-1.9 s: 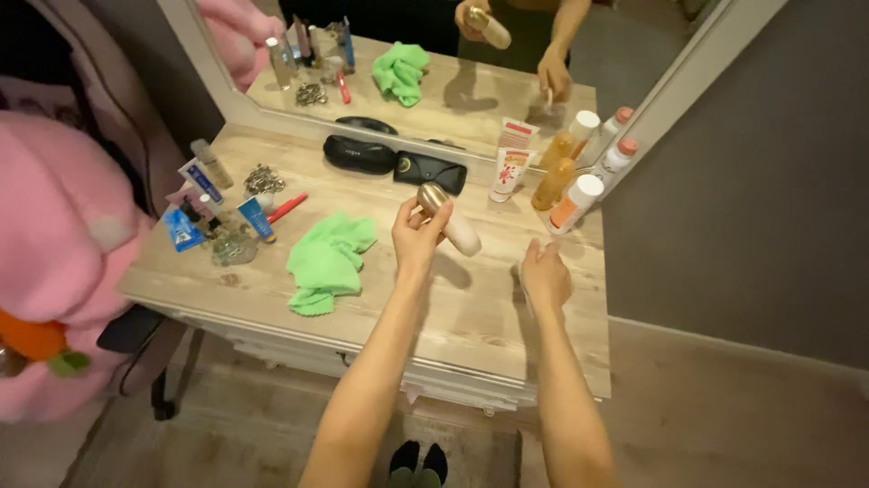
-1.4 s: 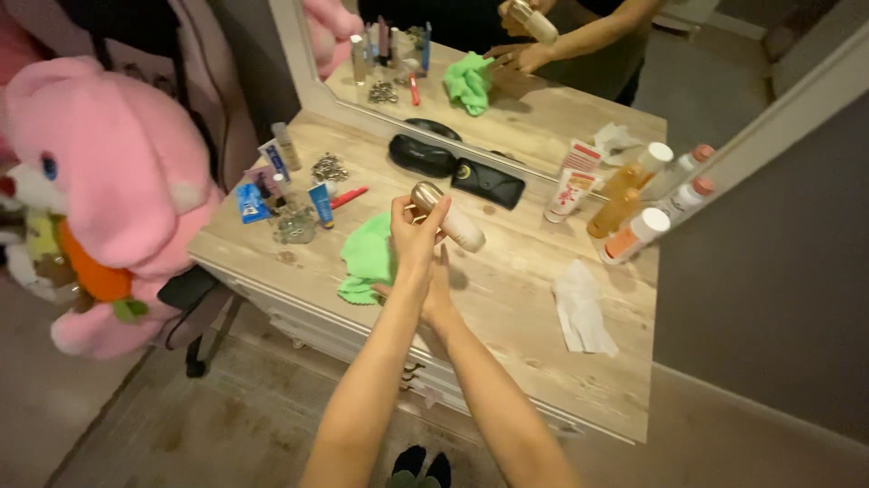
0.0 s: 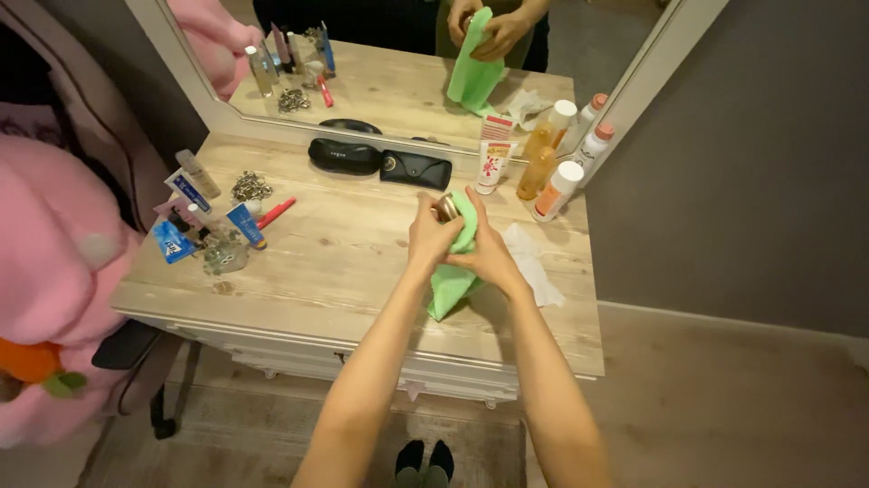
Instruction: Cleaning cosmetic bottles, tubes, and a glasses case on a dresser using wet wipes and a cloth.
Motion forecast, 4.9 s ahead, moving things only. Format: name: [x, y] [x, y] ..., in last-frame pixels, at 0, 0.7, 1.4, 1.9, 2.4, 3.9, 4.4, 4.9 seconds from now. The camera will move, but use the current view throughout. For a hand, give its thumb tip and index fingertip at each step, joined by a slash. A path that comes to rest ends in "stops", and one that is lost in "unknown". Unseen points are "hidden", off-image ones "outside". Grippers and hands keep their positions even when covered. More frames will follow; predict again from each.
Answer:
gold-capped cosmetic bottle: [448, 211] [451, 205] [454, 199] [477, 192] hidden [477, 210] [465, 208] [449, 199]
green cloth: [456, 264] [481, 243] [471, 222] [475, 258] [474, 250] [462, 271] [468, 289] [453, 273]
left hand: [462, 218]/[441, 207] [459, 229]/[455, 228] [450, 214]/[440, 215] [449, 209]/[470, 228] [476, 225]/[469, 219] [455, 207]/[439, 201] [468, 202]/[465, 217] [445, 181]/[443, 179]
right hand: [437, 265]/[466, 186] [503, 199]/[493, 212] [482, 208]/[474, 201] [453, 207]/[462, 185] [482, 178]/[479, 187] [464, 225]/[477, 213] [489, 207]/[461, 230] [466, 232]/[465, 218]

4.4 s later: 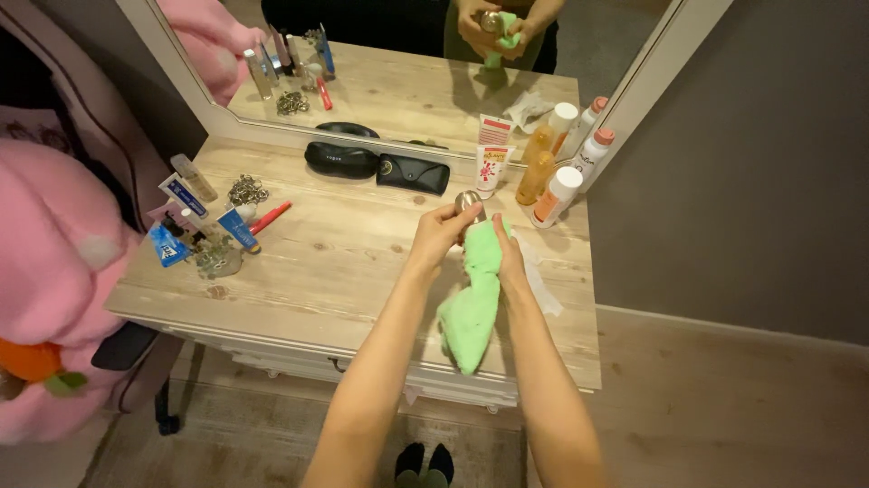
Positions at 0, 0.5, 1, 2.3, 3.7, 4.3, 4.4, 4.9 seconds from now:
gold-capped cosmetic bottle: [474, 214] [457, 205] [469, 211] [384, 225] [375, 217] stops
white wet wipe: [539, 283] [539, 283] [539, 283] [539, 283] [504, 280] [474, 296] [477, 301] [420, 313]
green cloth: [477, 294] [462, 278] [483, 261] [467, 281] [320, 256] [284, 268] stops
left hand: [478, 207]/[475, 222] [455, 186]/[453, 184] [463, 192]/[465, 196] [393, 221]/[382, 202] [318, 224]/[289, 212] [468, 268]/[469, 264] [463, 269]/[465, 265] [443, 311]/[437, 306]
right hand: [499, 213]/[471, 235] [476, 237]/[475, 223] [523, 234]/[491, 235] [501, 240]/[487, 239] [507, 251]/[511, 246] [489, 253]/[490, 237] [491, 255]/[492, 241] [454, 255]/[453, 233]

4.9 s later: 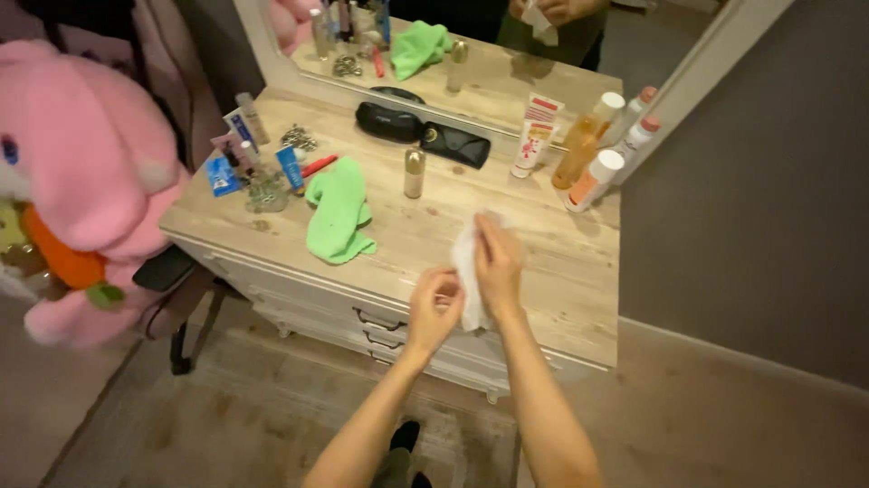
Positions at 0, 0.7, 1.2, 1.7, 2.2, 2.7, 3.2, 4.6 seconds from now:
white wet wipe: [468, 271] [409, 284] [510, 279] [576, 330] [441, 292] [474, 233] [472, 232] [530, 263]
white and red cream tube: [531, 148] [531, 148] [531, 148] [531, 148] [531, 148] [531, 148] [491, 141] [474, 179]
left hand: [463, 292]/[458, 286] [378, 276]/[373, 275] [393, 272]/[388, 270] [398, 268]/[393, 267] [409, 264]/[404, 259] [454, 198]/[444, 189] [493, 141]/[487, 137] [458, 172]/[456, 171]
right hand: [477, 238]/[479, 216] [373, 329]/[360, 299] [481, 265]/[497, 239] [548, 300]/[574, 281] [391, 316]/[391, 276] [443, 237]/[446, 207] [437, 242]/[436, 225] [504, 243]/[532, 227]

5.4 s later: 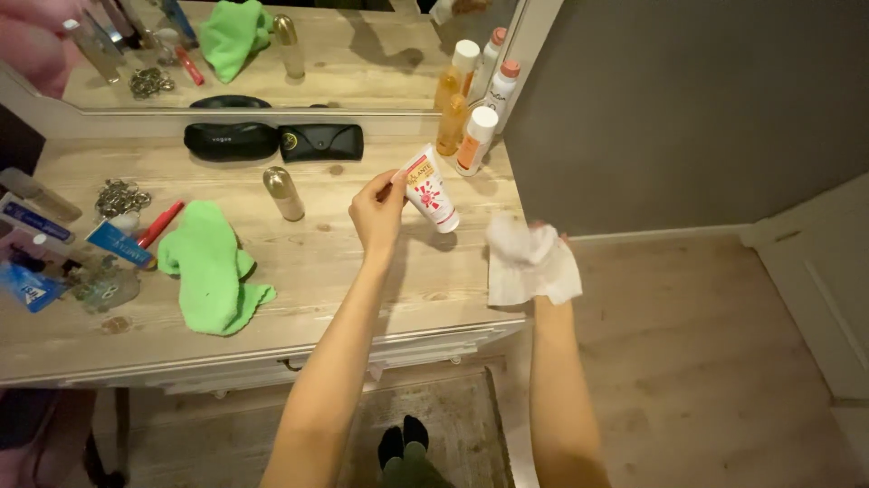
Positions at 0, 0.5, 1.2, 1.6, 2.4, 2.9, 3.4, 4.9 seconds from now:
white wet wipe: [531, 264] [489, 241] [462, 211] [475, 217] [437, 282] [435, 272] [429, 234] [429, 233]
white and red cream tube: [429, 190] [435, 202] [439, 186] [452, 203] [440, 224] [411, 219] [401, 226] [393, 203]
left hand: [402, 171]/[401, 170] [408, 177]/[408, 174] [417, 181]/[419, 179] [427, 188]/[433, 186] [413, 185]/[418, 186] [409, 192]/[418, 189] [378, 183]/[390, 196] [367, 181]/[396, 175]
right hand: [556, 225]/[542, 225] [501, 214]/[511, 214] [424, 240]/[447, 202] [438, 246]/[467, 209] [458, 260]/[440, 238] [460, 224]/[436, 233] [418, 252]/[434, 220] [437, 256]/[435, 225]

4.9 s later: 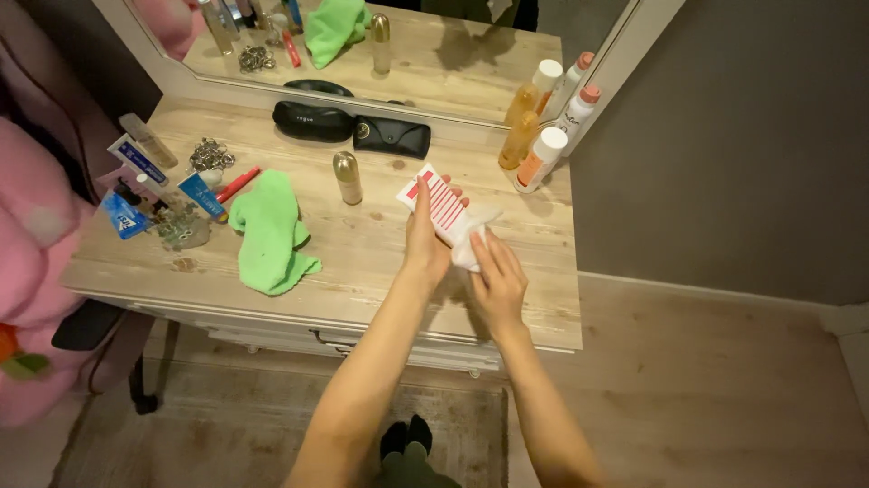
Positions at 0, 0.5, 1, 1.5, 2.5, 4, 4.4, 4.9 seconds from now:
white wet wipe: [471, 241] [485, 251] [505, 244] [525, 242] [487, 266] [525, 227] [520, 215] [496, 291]
white and red cream tube: [440, 207] [459, 210] [472, 216] [477, 224] [470, 228] [497, 241] [490, 245] [473, 237]
left hand: [418, 183]/[446, 180] [441, 178]/[471, 183] [455, 182]/[485, 191] [459, 190]/[487, 199] [457, 180]/[471, 202] [482, 225]/[487, 213] [459, 216]/[497, 213] [460, 215]/[484, 220]
right hand: [476, 264]/[478, 234] [486, 283]/[481, 251] [493, 274]/[497, 246] [499, 261]/[497, 240] [480, 294]/[476, 264] [524, 216]/[509, 218] [508, 223]/[506, 202] [521, 277]/[497, 269]

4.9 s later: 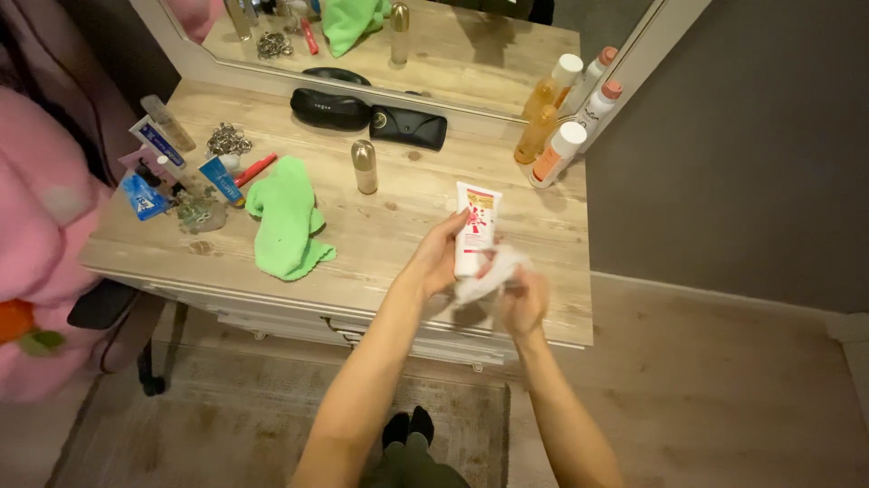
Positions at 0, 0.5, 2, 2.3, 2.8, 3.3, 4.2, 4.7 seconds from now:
white wet wipe: [492, 275] [502, 302] stops
green cloth: [288, 218] [288, 218] [443, 233] [448, 217] [436, 254] [470, 201] [442, 220] [438, 196]
white and red cream tube: [475, 229] [420, 218] [423, 185] [418, 190] [409, 199] [410, 217] [414, 181] [431, 237]
left hand: [463, 206]/[486, 211] [411, 202]/[425, 197] [397, 202]/[436, 199] [406, 199]/[445, 198] [379, 184]/[411, 184] [387, 187]/[416, 189] [379, 194]/[428, 196] [422, 208]/[440, 199]
right hand: [522, 269]/[498, 261] [482, 240]/[501, 231] [419, 210]/[436, 176] [434, 194]/[451, 160] [412, 270]/[410, 239] [499, 186]/[505, 162] [405, 254]/[404, 219] [448, 181]/[451, 155]

